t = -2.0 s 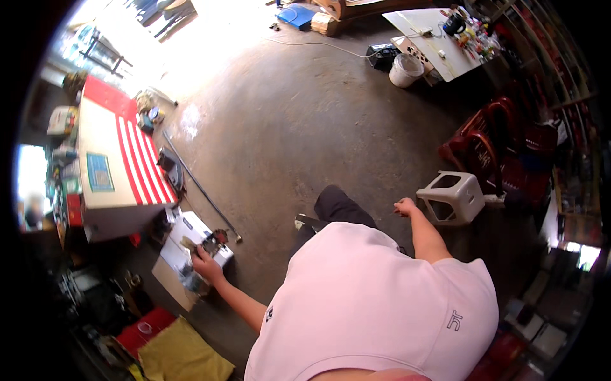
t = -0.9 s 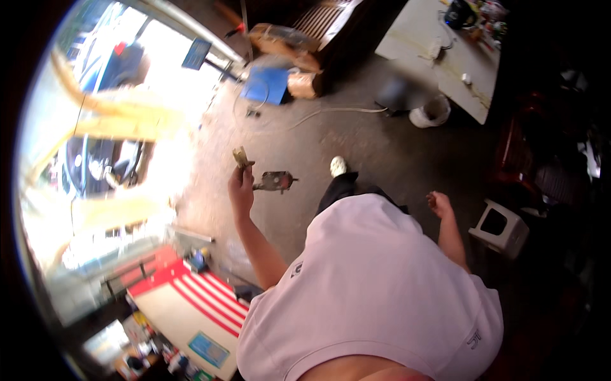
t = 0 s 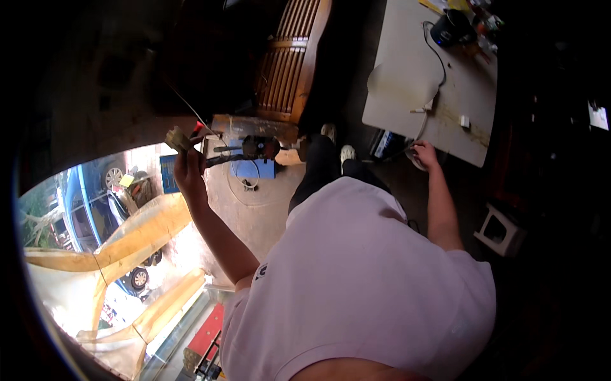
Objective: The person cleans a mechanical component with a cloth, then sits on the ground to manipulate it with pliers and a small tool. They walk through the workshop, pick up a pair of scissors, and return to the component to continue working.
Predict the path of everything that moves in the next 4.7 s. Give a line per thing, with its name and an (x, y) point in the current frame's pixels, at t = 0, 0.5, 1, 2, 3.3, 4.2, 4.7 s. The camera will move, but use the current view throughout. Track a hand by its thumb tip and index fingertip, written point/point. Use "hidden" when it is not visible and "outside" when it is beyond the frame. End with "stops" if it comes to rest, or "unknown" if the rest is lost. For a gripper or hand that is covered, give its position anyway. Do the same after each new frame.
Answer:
metal switch assembly with wiring harness and white connector: (248, 149) (255, 32) outside outside (467, 205) (502, 310) (525, 319)
orange-handled scissors: hidden outside outside (391, 10) (315, 267) (399, 321) (461, 336)
left hand: (191, 149)/(198, 140) (220, 27)/(228, 27) outside outside (524, 166)/(517, 167) (518, 307)/(514, 306) (538, 312)/(536, 311)
right hand: (414, 145)/(413, 143) (407, 114)/(405, 118) (386, 25)/(388, 30) (380, 32)/(378, 37) (307, 251)/(302, 249) (382, 310)/(376, 310) (452, 328)/(446, 330)

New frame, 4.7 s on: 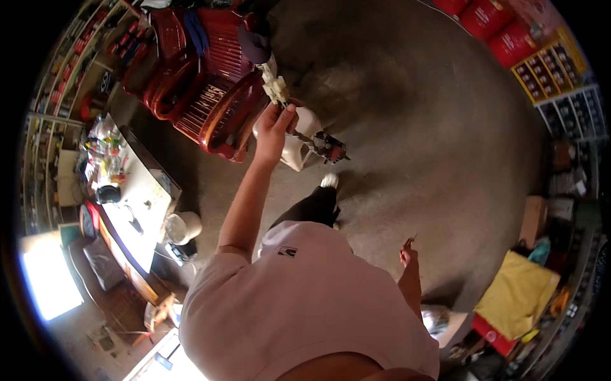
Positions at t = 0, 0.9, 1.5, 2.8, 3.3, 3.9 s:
metal switch assembly with wiring harness and white connector: (319, 145) outside outside outside outside outside
orange-handled scissors: (410, 245) (384, 39) outside outside outside outside
left hand: (291, 105)/(300, 106) outside outside outside outside outside
right hand: (409, 242)/(404, 254) (421, 84)/(420, 88) outside outside outside outside

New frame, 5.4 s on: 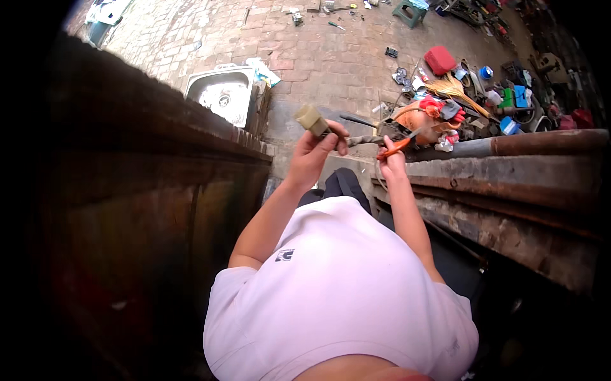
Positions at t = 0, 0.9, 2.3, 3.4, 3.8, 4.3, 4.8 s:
metal switch assembly with wiring harness and white connector: (368, 140) (361, 8) outside outside outside outside outside
orange-handled scissors: (400, 145) (382, 13) outside outside outside stops
left hand: (332, 137)/(342, 133) (370, 0)/(365, 4) outside outside outside outside outside
right hand: (384, 137)/(387, 142) (376, 9)/(377, 12) outside outside outside outside outside

